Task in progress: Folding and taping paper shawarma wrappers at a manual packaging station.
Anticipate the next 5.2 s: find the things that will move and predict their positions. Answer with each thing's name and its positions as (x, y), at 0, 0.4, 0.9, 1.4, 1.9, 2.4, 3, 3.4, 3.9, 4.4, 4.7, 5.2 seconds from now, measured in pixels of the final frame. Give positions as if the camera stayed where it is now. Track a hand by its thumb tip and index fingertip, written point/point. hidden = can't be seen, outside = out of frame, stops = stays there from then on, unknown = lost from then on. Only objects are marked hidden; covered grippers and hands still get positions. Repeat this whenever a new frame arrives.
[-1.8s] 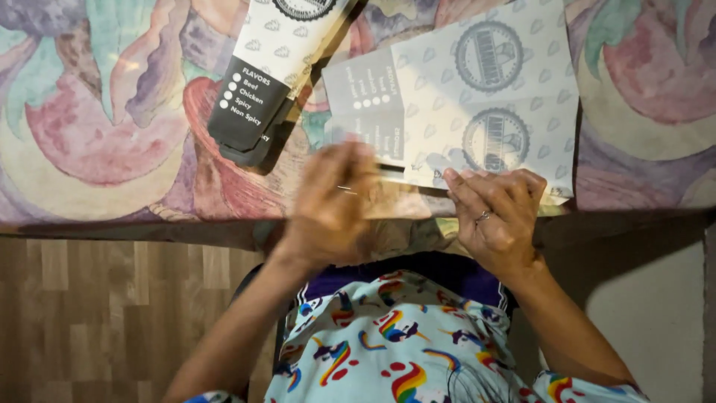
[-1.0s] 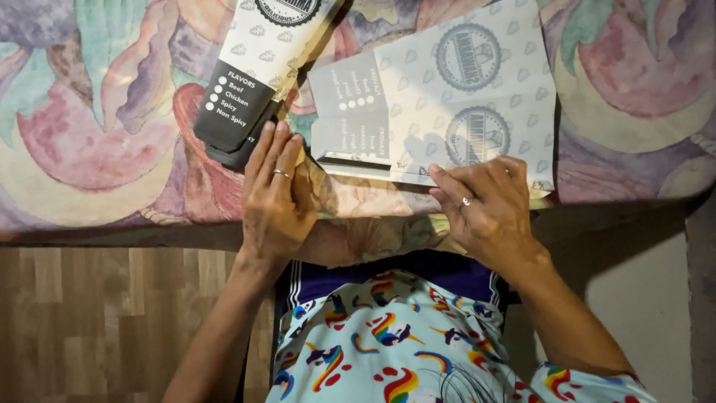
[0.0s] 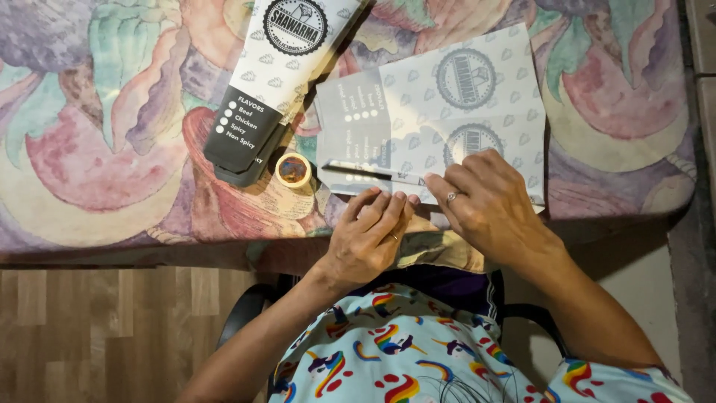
printed paper shawarma wrapper: (436, 121) (434, 120) (436, 130) (439, 149) stops
left hand: (401, 220)/(412, 203) (430, 217)/(415, 176) (408, 203)/(416, 176) (426, 213)/(406, 200) (392, 182)/(392, 181) (371, 167)/(379, 168) (370, 172)/(382, 173) (366, 166)/(380, 167) (367, 174)/(388, 170) (364, 170)/(385, 168) (371, 170)/(398, 164) (381, 177)/(384, 177)
right hand: (427, 180)/(439, 191) (427, 140)/(438, 146) (418, 52)/(424, 55) (431, 179)/(428, 177) (428, 183)/(426, 180) (434, 181)/(427, 179) (498, 194)/(493, 192) (499, 201)/(493, 196) (495, 198)/(500, 194) (502, 205)/(496, 200) (515, 202)/(509, 201) (523, 197)/(510, 196)

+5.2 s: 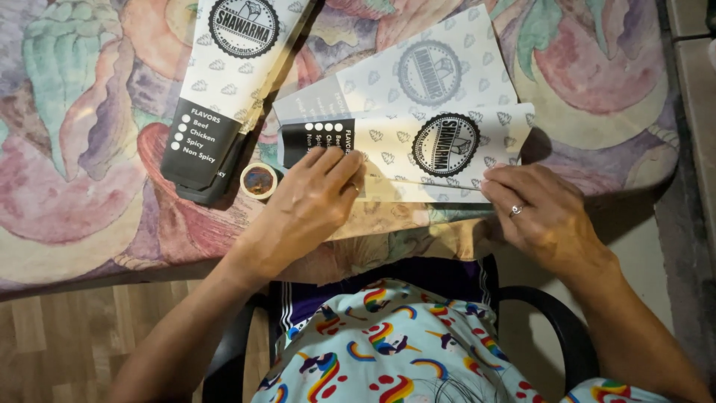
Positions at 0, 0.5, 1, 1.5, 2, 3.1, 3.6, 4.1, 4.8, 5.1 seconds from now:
left hand: (349, 178)/(352, 178) (359, 179)/(375, 165) (360, 178)/(374, 168) (422, 246)/(416, 170) (421, 218)/(372, 150) (368, 187)/(410, 171) (377, 207)/(416, 179) (362, 187)/(412, 172) (366, 188)/(413, 174) (366, 198)/(413, 179)
right hand: (497, 184)/(483, 185) (487, 190)/(454, 187) (498, 205)/(441, 184) (442, 197)/(434, 182) (242, 192)/(222, 181) (459, 127)/(454, 110) (308, 129)/(282, 133) (470, 125)/(467, 118) (496, 128)/(495, 103) (309, 130)/(296, 145)

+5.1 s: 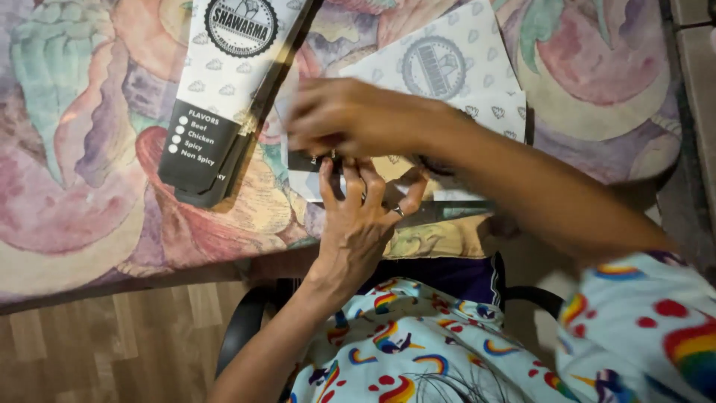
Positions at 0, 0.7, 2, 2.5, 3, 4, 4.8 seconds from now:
printed paper shawarma wrapper: (409, 142) (411, 143) (413, 146) (408, 139) (222, 84) (225, 95) (225, 95)
printed paper shawarma wrapper: (414, 73) (414, 73) (414, 73) (414, 73) (414, 73) (409, 119) (410, 119)
left hand: (374, 197)/(422, 178) (373, 205)/(424, 172) (362, 192)/(425, 165) (367, 154)/(425, 140) (252, 119)/(197, 102) (368, 201)/(353, 183) (367, 201)/(354, 183)
right hand: (315, 130)/(303, 147) (490, 188)/(483, 179) (523, 89)/(517, 86) (587, 102)/(596, 86) (463, 204)/(472, 183) (470, 200)/(465, 185) (470, 190)/(468, 186)

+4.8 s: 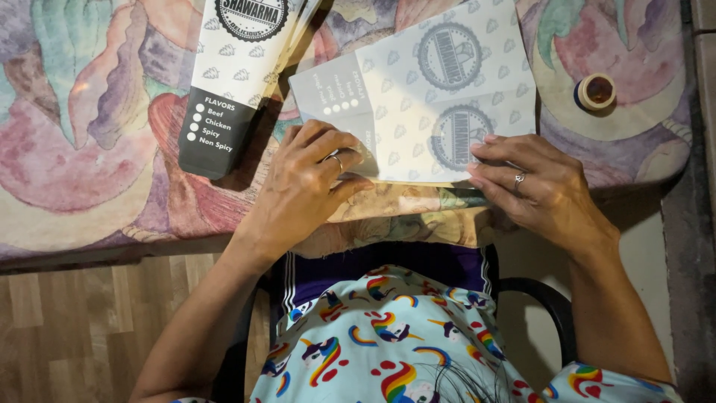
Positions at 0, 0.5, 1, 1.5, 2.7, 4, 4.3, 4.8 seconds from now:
left hand: (370, 181)/(358, 162) (375, 172)/(362, 160) (377, 169)/(361, 161) (367, 157)/(360, 155) (330, 170)/(329, 170) (323, 151)/(309, 160) (324, 149)/(309, 156) (316, 158)/(311, 164)
right hand: (474, 177)/(472, 173) (460, 188)/(471, 170) (463, 185)/(467, 167) (466, 170)/(472, 161) (388, 171)/(389, 174) (384, 160)/(385, 159) stops

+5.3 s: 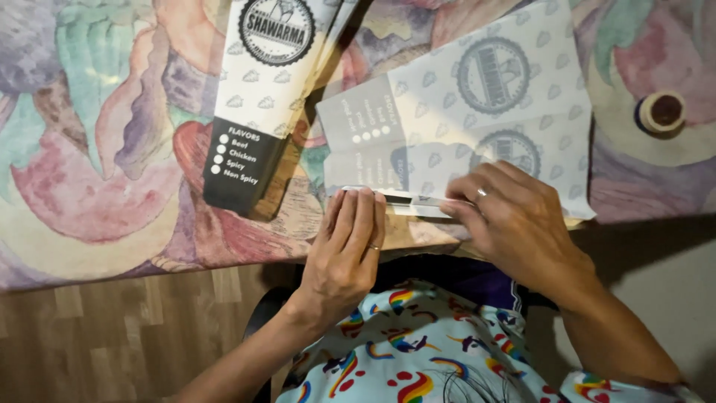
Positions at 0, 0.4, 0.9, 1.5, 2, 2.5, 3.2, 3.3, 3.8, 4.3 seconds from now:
printed paper shawarma wrapper: (459, 125) (460, 126) (457, 128) (457, 126) (463, 128) (467, 131) (467, 130) (468, 130) (474, 131) (466, 133)
small round cream-rimmed jar: (661, 112) (661, 112) (661, 112) (661, 112) (661, 112) (661, 112) (661, 112) (661, 112) (661, 112) (503, 216)
left hand: (374, 225)/(384, 201) (410, 239)/(426, 201) (417, 244)/(440, 200) (405, 267)/(446, 206) (373, 215)/(470, 204) (399, 212)/(486, 206) (390, 210)/(489, 206) (392, 211)/(489, 205) (398, 212)/(491, 203) (395, 217)/(485, 200)
right hand: (446, 196)/(444, 196) (468, 199)/(467, 201) (464, 199)/(472, 200) (494, 204)/(498, 201) (489, 202)/(497, 204) (516, 202)/(522, 204) (533, 200)/(547, 203) (535, 199)/(550, 202) (639, 165)/(637, 164) (490, 238)/(503, 220)

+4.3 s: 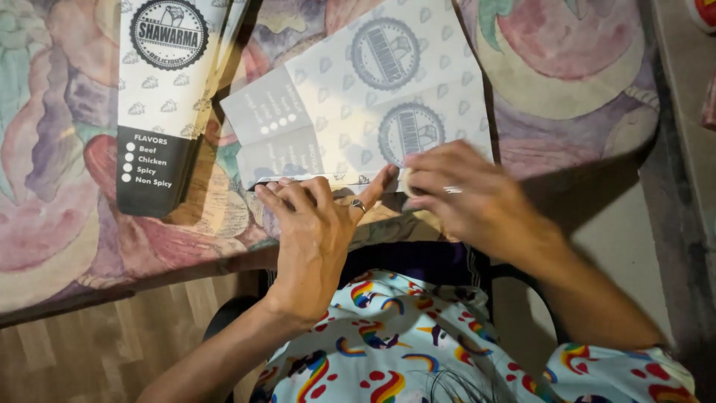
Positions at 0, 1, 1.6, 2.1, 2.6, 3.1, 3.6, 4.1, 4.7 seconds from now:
small round cream-rimmed jar: (412, 182) (409, 180) (408, 180) (354, 187) (311, 185) (329, 193) (228, 178) (221, 176) hidden
left hand: (316, 200)/(394, 170) (319, 197)/(391, 171) (299, 198)/(330, 179) (353, 219)/(322, 176) (353, 217)/(326, 177) (344, 196)/(331, 176) (236, 181)/(227, 167) (230, 183)/(223, 167) (219, 197)/(220, 173)
right hand: (406, 207)/(410, 186) (400, 201)/(405, 181) (404, 205)/(405, 180) (352, 212)/(351, 192) (327, 207)/(301, 138) (360, 194)/(355, 176) (364, 191)/(358, 177) (364, 191)/(357, 176) (358, 193)/(350, 175)

